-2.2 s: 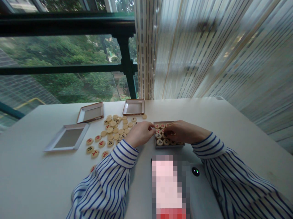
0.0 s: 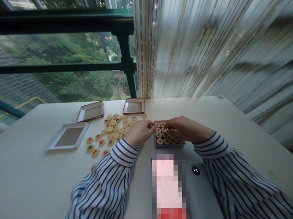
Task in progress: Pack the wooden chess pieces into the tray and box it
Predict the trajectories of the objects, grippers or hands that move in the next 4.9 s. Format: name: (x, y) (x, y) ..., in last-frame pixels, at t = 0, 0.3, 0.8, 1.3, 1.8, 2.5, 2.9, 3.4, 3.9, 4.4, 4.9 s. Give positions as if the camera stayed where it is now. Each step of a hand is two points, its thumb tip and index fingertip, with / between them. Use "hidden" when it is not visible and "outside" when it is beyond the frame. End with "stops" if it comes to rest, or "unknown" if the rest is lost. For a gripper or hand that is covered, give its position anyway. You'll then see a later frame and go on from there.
round wooden chess piece with black character: hidden hidden (121, 154) (121, 154) (121, 154) (122, 155) (122, 154) (123, 154) (125, 150) (136, 139) (149, 127)
left hand: (156, 128)/(156, 127) (150, 119)/(150, 118) (140, 111)/(141, 110) (121, 127)/(123, 126) (119, 157)/(117, 151) (123, 158)/(120, 152) (122, 157)/(121, 152) (123, 157)/(121, 150) (126, 153)/(123, 144) (136, 142)/(134, 132) (150, 130)/(147, 120)
right hand: (171, 131)/(166, 131) (170, 121)/(168, 121) (167, 121)/(162, 120) (163, 125)/(159, 124) (154, 134)/(152, 132) (134, 151)/(132, 150) (134, 152)/(132, 150) (136, 146)/(134, 145) (147, 136)/(145, 133) (162, 129)/(158, 128) (171, 124)/(167, 122)

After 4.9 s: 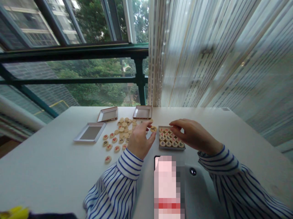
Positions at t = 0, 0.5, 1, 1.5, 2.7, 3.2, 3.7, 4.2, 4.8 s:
round wooden chess piece with black character: (154, 130) (160, 123) (167, 119) (170, 122) (173, 121) (172, 122) (173, 124) (174, 125) (175, 128)
left hand: (154, 132)/(152, 123) (161, 125)/(160, 116) (167, 121)/(167, 113) (170, 125)/(171, 116) (172, 121)/(172, 120) (171, 121)/(172, 120) (173, 123)/(173, 124) (173, 125)/(174, 126) (167, 124)/(168, 124)
right hand: (172, 128)/(169, 127) (175, 126)/(172, 124) (179, 121)/(176, 122) (176, 122)/(173, 124) (174, 121)/(172, 119) (173, 127)/(170, 121) (174, 128)/(171, 123) (175, 129)/(172, 125) (176, 131)/(174, 128)

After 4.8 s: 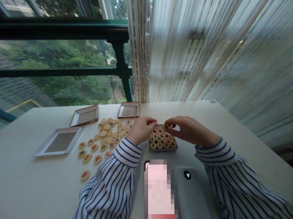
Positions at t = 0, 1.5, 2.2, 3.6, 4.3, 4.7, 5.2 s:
round wooden chess piece with black character: (167, 127) (166, 135) (166, 135) (166, 136) (166, 136) (165, 137) (164, 138)
left hand: (157, 123)/(158, 123) (150, 128)/(150, 128) stops
right hand: (168, 130)/(165, 126) (167, 138)/(166, 136) (168, 138)/(167, 138) (170, 139)/(167, 140) (170, 139)/(168, 141) (169, 138)/(164, 137) (165, 138)/(160, 139)

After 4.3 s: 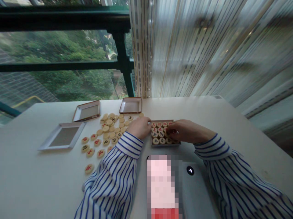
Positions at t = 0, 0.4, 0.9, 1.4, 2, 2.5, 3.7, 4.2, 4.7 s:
left hand: (152, 124)/(151, 123) (152, 124)/(151, 123) (152, 124)/(151, 123) (152, 124)/(151, 123) (150, 123)/(150, 121) (147, 115)/(147, 116) (130, 109)/(132, 109) (126, 116)/(129, 114) (127, 126)/(130, 121)
right hand: (173, 135)/(170, 136) (172, 134)/(167, 133) (168, 134)/(163, 135) (168, 135)/(163, 136) (175, 126)/(175, 128) (176, 122)/(174, 123) (174, 118)/(167, 117) (154, 111)/(150, 110) (147, 117)/(143, 116)

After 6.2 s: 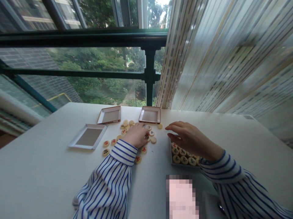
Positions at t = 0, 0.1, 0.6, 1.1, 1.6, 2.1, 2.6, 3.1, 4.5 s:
round wooden chess piece with black character: (147, 136) (147, 136) (150, 134) (152, 133) (159, 134) (167, 139) (187, 142) (193, 138) (199, 139)
left hand: (148, 140)/(148, 137) (148, 139)/(148, 137) (151, 135)/(151, 132) (154, 135)/(153, 130) (160, 137)/(160, 132) (169, 143)/(167, 136) (189, 147)/(187, 140) (195, 144)/(191, 138) (202, 139)/(194, 137)
right hand: (171, 135)/(165, 131) (171, 135)/(165, 131) (171, 135)/(166, 130) (173, 134)/(168, 129) (185, 136)/(179, 130) (199, 142)/(191, 135) (207, 145)/(197, 137) (202, 142)/(195, 140) (202, 140)/(197, 141)

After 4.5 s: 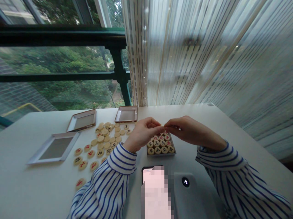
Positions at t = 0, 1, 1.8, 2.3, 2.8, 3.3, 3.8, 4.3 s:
round wooden chess piece with black character: (164, 128) (164, 127) (167, 130) (170, 136) (170, 139) stops
left hand: (166, 128)/(161, 128) (164, 125)/(165, 126) (161, 125)/(161, 124) (151, 125)/(149, 123) (149, 126)/(147, 123) stops
right hand: (167, 129)/(165, 131) (167, 130)/(162, 126) (169, 133)/(166, 131) (172, 138)/(171, 138) (170, 143)/(170, 141) stops

